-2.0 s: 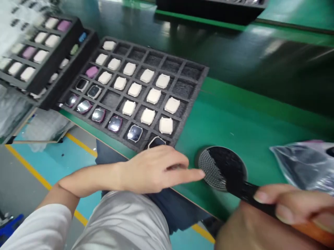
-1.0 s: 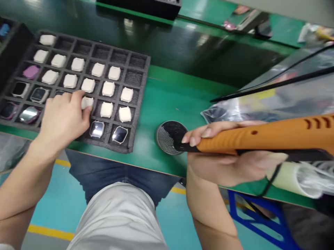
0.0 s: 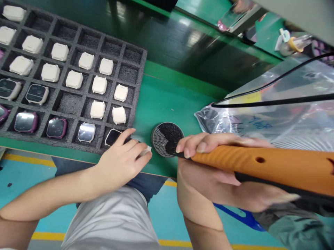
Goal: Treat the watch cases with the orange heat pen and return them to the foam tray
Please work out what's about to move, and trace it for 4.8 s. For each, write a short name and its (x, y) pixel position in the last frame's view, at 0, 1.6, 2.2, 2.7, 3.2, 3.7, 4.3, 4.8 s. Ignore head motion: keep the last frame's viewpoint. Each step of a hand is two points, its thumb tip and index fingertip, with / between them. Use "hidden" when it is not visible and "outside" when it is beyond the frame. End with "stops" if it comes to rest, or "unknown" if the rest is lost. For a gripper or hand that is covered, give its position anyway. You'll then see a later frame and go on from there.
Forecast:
orange heat pen: (266, 165) (235, 170) (234, 150) (234, 167) (216, 167) (213, 174) (242, 149) (235, 148)
left hand: (141, 154)/(149, 153) (145, 158)/(150, 154) (142, 165)/(150, 156) (149, 162)/(150, 155) (150, 162)/(150, 155) (149, 160)/(149, 154) (145, 162)/(147, 155) (142, 158)/(149, 155)
right hand: (297, 187)/(239, 140) (278, 190)/(215, 143) (244, 165)/(216, 134) (278, 195)/(219, 148) (254, 190)/(199, 149) (256, 208)/(193, 149) (252, 163)/(220, 131) (241, 164)/(212, 132)

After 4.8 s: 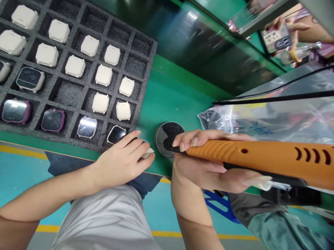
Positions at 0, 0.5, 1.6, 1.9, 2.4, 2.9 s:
orange heat pen: (260, 157) (267, 185) (237, 181) (266, 167) (260, 158) (263, 179)
left hand: (144, 158)/(151, 154) (150, 159)/(152, 152) (148, 156)/(151, 153) (145, 166)/(152, 154) (143, 163)/(150, 156) (149, 160)/(152, 154)
right hand: (265, 174)/(233, 137) (312, 223)/(245, 162) (271, 217)/(208, 152) (288, 186)/(249, 146) (271, 177)/(238, 138) (294, 223)/(236, 155)

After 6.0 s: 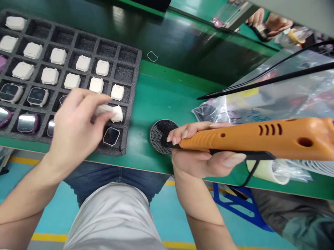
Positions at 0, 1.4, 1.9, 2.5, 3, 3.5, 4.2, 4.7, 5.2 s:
orange heat pen: (245, 138) (227, 162) (230, 160) (223, 160) (211, 157) (199, 156) (242, 140) (234, 147) (224, 155)
cream watch case: (104, 111) (145, 150) stops
left hand: (110, 111)/(113, 102) (150, 150)/(149, 147) (148, 149)/(147, 150) (141, 154)/(149, 154) (144, 154)/(149, 153) (144, 153)/(149, 153) (141, 158)/(149, 152) (142, 158)/(148, 153) (148, 161)/(148, 152)
right hand: (236, 151)/(212, 127) (285, 175)/(209, 141) (270, 166)/(212, 141) (249, 180)/(206, 140) (260, 179)/(195, 138) (231, 181)/(180, 136) (250, 155)/(216, 125) unknown

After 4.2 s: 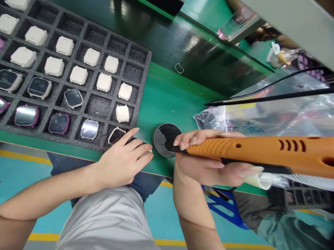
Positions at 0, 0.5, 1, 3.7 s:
orange heat pen: (256, 152) (250, 159) (244, 167) (249, 173)
left hand: (143, 160)/(151, 154) (144, 160)/(151, 155) (150, 163)/(151, 154) (151, 161)/(152, 155)

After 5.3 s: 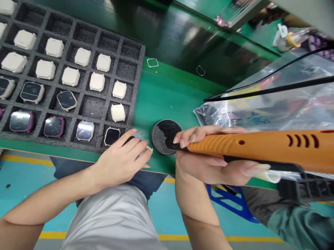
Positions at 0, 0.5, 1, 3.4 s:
cream watch case: (149, 149) (146, 151) (145, 151) (93, 109)
left hand: (147, 161)/(150, 150) (142, 159)/(151, 155) (148, 161)/(151, 154) (89, 112)/(97, 106)

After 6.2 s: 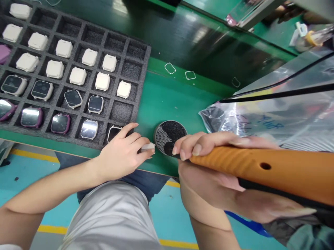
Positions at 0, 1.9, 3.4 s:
orange heat pen: (271, 171) (238, 167) (213, 149)
left hand: (149, 152)/(150, 152) (155, 148)/(152, 147) (149, 152)/(152, 151)

